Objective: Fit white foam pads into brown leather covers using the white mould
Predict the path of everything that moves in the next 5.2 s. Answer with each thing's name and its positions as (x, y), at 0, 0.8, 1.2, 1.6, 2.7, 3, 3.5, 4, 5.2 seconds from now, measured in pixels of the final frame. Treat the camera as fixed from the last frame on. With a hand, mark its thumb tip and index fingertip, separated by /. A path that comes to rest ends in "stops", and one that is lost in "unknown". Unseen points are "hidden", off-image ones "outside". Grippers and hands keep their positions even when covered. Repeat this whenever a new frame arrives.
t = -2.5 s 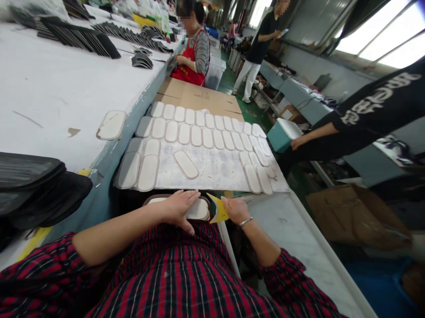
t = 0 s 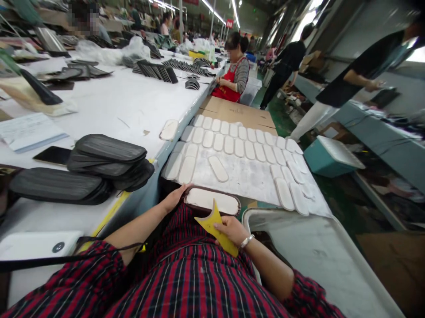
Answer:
yellow forked plastic tool: (217, 229) (180, 222) (179, 225) (186, 225) (246, 197) (256, 193) (256, 192) (258, 196) (258, 196)
brown leather cover: (203, 210) (215, 208) (217, 209) (225, 213) (218, 209) (220, 208) (219, 210) (210, 210) (214, 207)
white mould: (212, 201) (213, 197) (215, 197) (220, 201) (218, 199) (219, 196) (218, 198) (213, 199) (215, 195)
left hand: (186, 181)/(194, 182) (191, 174)/(204, 183) (193, 174)/(204, 186) (211, 188)/(203, 189) (192, 190)/(195, 185) (192, 192)/(194, 183) (200, 205)/(194, 182) (191, 203)/(190, 180) (163, 154)/(157, 146)
right hand: (214, 224)/(215, 228) (182, 210)/(179, 212) (182, 210)/(181, 213) (187, 211)/(188, 215) unknown

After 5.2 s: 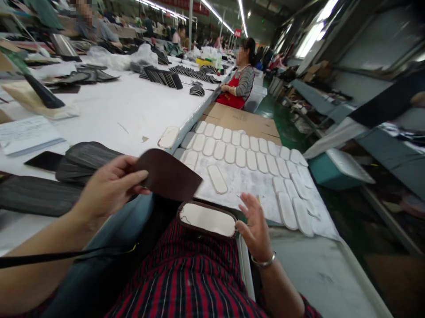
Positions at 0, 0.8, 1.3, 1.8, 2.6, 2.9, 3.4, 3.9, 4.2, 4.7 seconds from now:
brown oval leather piece: (166, 176) (211, 217) (209, 217) (208, 215) (209, 215) (208, 215) (211, 215) stops
left hand: (148, 175)/(144, 165) (185, 207)/(180, 216) (185, 207)/(178, 215) (186, 207)/(178, 215) (189, 208)/(180, 217) (186, 211)/(177, 218) (219, 236)/(222, 220) (224, 235)/(227, 221) stops
right hand: (239, 219)/(249, 196) (235, 221)/(237, 232) (235, 221)/(239, 234) (236, 220)/(239, 232) (238, 220)/(240, 231) (238, 220)/(241, 231) (238, 223)/(242, 233) (241, 229)/(241, 239) (239, 223)/(239, 233) (238, 223)/(243, 234)

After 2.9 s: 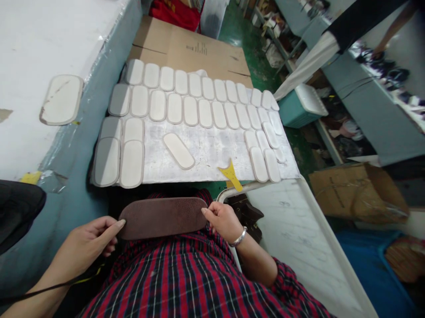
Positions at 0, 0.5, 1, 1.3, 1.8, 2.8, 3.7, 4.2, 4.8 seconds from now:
brown oval leather piece: (163, 217) (167, 216) (165, 216) (165, 217) (167, 215) (165, 217) (165, 217) (159, 219) (142, 222)
left hand: (127, 225)/(116, 238) (182, 239)/(183, 215) (189, 233)/(191, 214) (188, 231)/(190, 214) (191, 230)/(194, 211) (188, 231)/(192, 218) (131, 210)/(122, 200) (121, 222)/(115, 226) (121, 225)/(109, 240)
right hand: (203, 210)/(210, 219) (204, 213)/(211, 221) (209, 218)/(211, 229) (205, 214)/(207, 223) (205, 212)/(212, 222) (202, 216)/(207, 226) (204, 214)/(213, 217) (164, 245)/(169, 200) (144, 246)/(142, 201)

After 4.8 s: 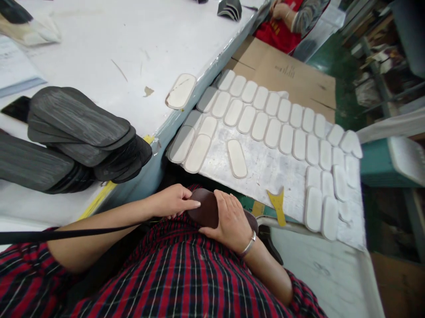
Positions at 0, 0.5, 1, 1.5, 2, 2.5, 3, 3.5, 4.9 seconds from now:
brown oval leather piece: (211, 210) (212, 211) (211, 209) (208, 210) (207, 212) (208, 211) (220, 215) (222, 214) (224, 217)
left hand: (203, 205)/(187, 211) (194, 203)/(181, 211) (192, 203)/(180, 213) (191, 205)/(181, 213) (190, 205)/(180, 210) (191, 207)/(193, 192) (195, 206)/(198, 197) (197, 205)/(198, 195) (204, 213)/(214, 197)
right hand: (202, 230)/(214, 192) (204, 229)/(214, 194) (205, 229)/(213, 194) (204, 228)/(212, 195) (200, 229)/(207, 196) (194, 230)/(195, 197) (238, 248)/(255, 222) (244, 237)/(259, 217) (243, 219)/(249, 209)

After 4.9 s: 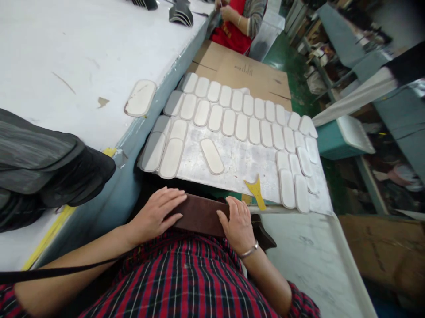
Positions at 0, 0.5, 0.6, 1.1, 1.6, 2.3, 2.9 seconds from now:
brown oval leather piece: (199, 215) (184, 212) (182, 211) (181, 211) (182, 214) (183, 217) (206, 216)
left hand: (178, 216)/(186, 198) (167, 222)/(170, 195) (166, 222)/(169, 195) (166, 224)/(167, 197) (164, 217)/(169, 196) (163, 211)/(171, 196) (165, 211)/(169, 194)
right hand: (219, 212)/(224, 201) (177, 233)/(183, 201) (174, 233)/(180, 198) (170, 214)/(187, 201) (178, 193)/(190, 198) (169, 198)/(176, 190) (169, 242)/(177, 206)

